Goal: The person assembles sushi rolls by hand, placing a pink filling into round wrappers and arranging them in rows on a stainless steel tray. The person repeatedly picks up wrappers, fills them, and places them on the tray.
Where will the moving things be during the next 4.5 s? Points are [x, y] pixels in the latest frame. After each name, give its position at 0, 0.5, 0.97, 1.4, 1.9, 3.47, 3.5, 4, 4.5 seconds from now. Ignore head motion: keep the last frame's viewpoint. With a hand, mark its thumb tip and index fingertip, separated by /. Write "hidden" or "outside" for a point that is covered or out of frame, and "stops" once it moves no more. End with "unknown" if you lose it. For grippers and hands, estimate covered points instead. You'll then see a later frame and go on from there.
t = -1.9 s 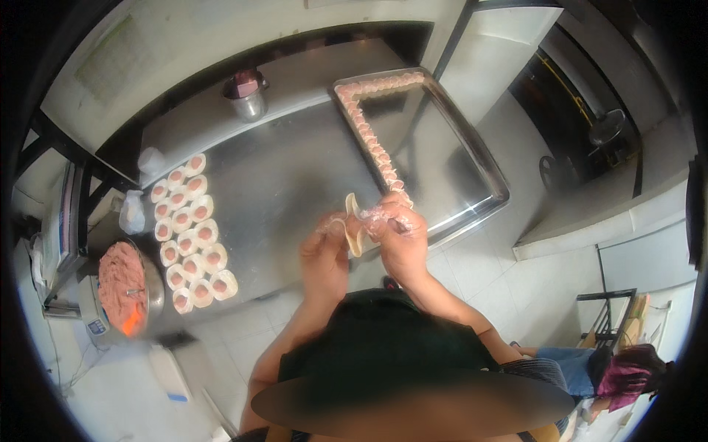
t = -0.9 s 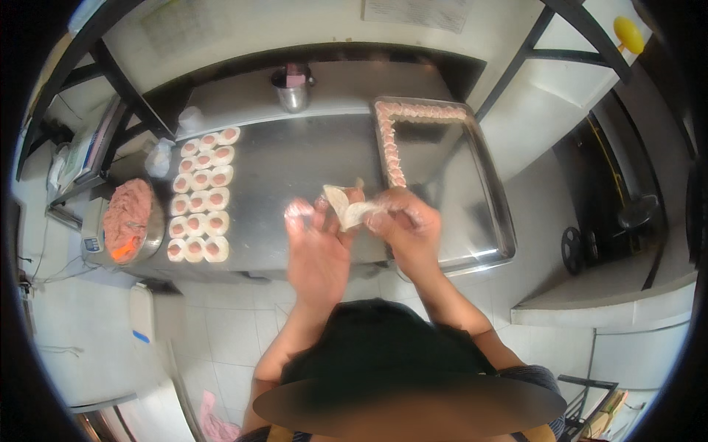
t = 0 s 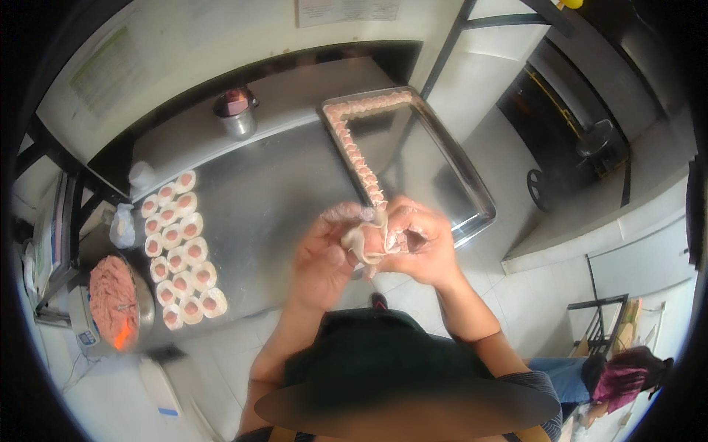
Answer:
round wrapper with pink filling (dumpling): [371, 240] [409, 227] [450, 226] [480, 223] [473, 227] [437, 239] [436, 239] [405, 257] [406, 259]
left hand: [337, 258]/[356, 223] [388, 242]/[397, 225] [428, 245]/[437, 223] [456, 237]/[462, 216] [449, 229]/[459, 218] [404, 255]/[412, 248] [402, 256]/[409, 249] [380, 252]/[382, 237] [401, 262]/[406, 248]
right hand: [368, 271]/[383, 237] [382, 255]/[391, 221] [432, 255]/[440, 222] [464, 249]/[470, 220] [490, 245]/[472, 217] [436, 247]/[432, 236] [434, 249]/[431, 238] [411, 255]/[411, 250] [414, 255]/[410, 252]

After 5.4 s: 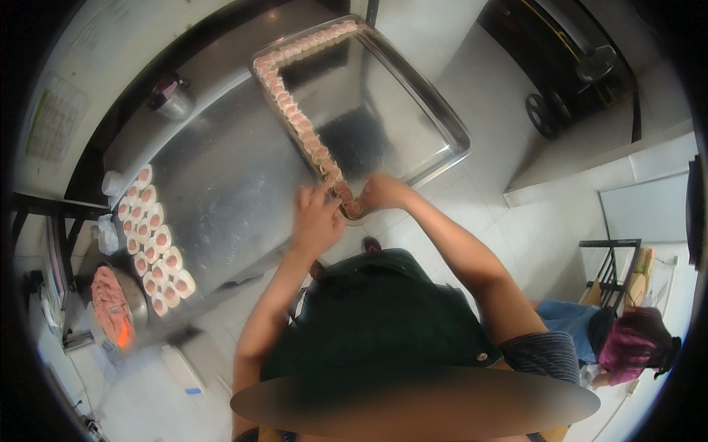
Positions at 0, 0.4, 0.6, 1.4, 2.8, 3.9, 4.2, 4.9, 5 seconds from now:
left hand: [337, 216]/[339, 204] [335, 222]/[336, 204] [345, 223]/[341, 205] [301, 228]/[300, 218] [275, 253]/[271, 245] [280, 284]/[275, 277] [282, 294]/[275, 288] [283, 311]/[275, 306] [282, 315]/[275, 309]
right hand: [362, 202]/[369, 199] [362, 204]/[365, 203] [358, 199]/[358, 197] [363, 202]/[370, 200] [351, 181]/[334, 167] [330, 146]/[315, 133] [324, 135]/[309, 123] [304, 128]/[296, 110] [302, 125]/[294, 109]

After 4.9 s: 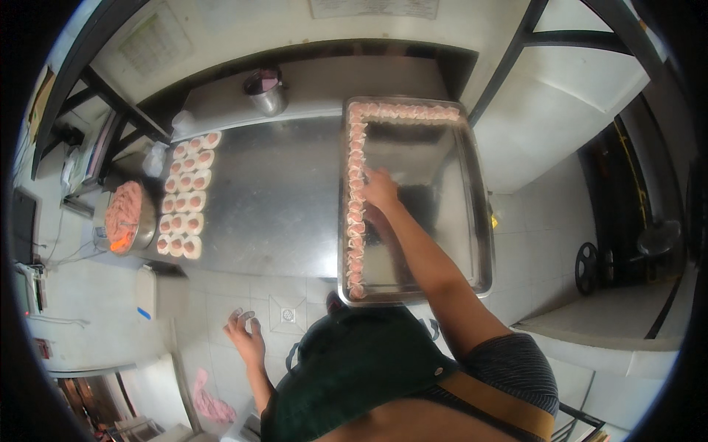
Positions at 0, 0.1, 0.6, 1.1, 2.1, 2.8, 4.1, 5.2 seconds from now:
left hand: [254, 323]/[251, 316] [252, 326]/[249, 318] [243, 340]/[240, 333] [247, 348]/[243, 342] [250, 363]/[244, 357] [249, 361]/[243, 355] [248, 353]/[242, 347] [251, 350]/[246, 344]
right hand: [362, 190]/[365, 169] [362, 186]/[364, 167] [367, 166]/[365, 150] [369, 156]/[364, 139] [370, 137]/[374, 125] [367, 137]/[368, 131] [372, 138]/[371, 124] [399, 136]/[397, 128]

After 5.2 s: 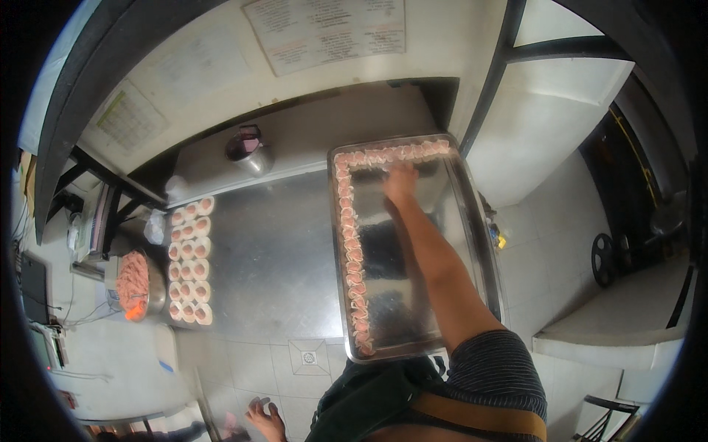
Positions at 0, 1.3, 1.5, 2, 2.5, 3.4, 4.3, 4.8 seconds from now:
left hand: [273, 405]/[267, 400] [291, 405]/[286, 400] [287, 396]/[281, 389] [256, 436]/[247, 429] unknown
right hand: [391, 179]/[388, 170] [437, 193]/[428, 181] [322, 364]/[319, 356] outside outside outside [145, 414]/[149, 411] [222, 305]/[231, 299]

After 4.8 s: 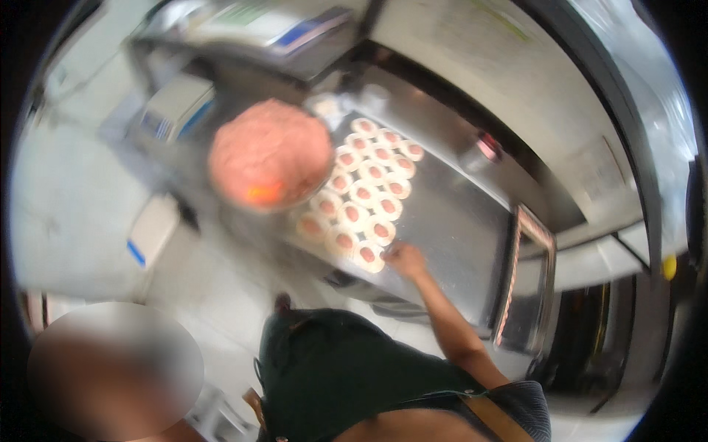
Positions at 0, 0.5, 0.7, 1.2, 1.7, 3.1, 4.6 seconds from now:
round wrapper with pink filling (dumpling): [368, 256] [383, 247] [391, 251] [480, 303] [502, 289] [527, 266] [512, 260]
left hand: [184, 318]/[183, 303] [350, 260]/[352, 256] [377, 245]/[385, 245] [465, 288]/[472, 292] [489, 286]/[494, 279] [515, 261]/[518, 256] [499, 261]/[497, 244]
right hand: [384, 256]/[391, 254] [397, 251]/[393, 245] [399, 266]/[401, 259] [484, 303]/[485, 288] [504, 301]/[504, 293] [531, 282]/[540, 271] [499, 276]/[514, 258]

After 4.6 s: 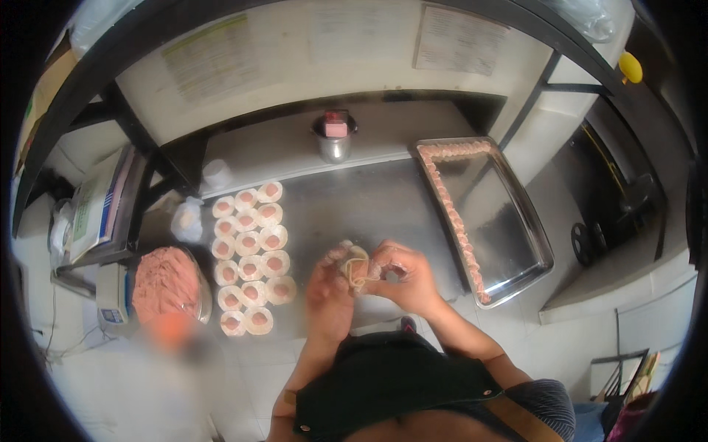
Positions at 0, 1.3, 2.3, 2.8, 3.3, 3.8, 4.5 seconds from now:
round wrapper with pink filling (dumpling): [357, 270] [406, 260] [428, 156] hidden hidden hidden hidden
left hand: [340, 283]/[340, 256] [382, 274]/[398, 256] [331, 295]/[336, 292] [286, 345]/[283, 340] [253, 368]/[253, 366] [242, 362]/[243, 359] [259, 336]/[259, 334]
right hand: [361, 291]/[366, 260] [376, 278]/[378, 255] [428, 158]/[427, 150] [417, 170]/[415, 161] [344, 128]/[342, 141] [306, 244]/[313, 242] [351, 142]/[349, 132]

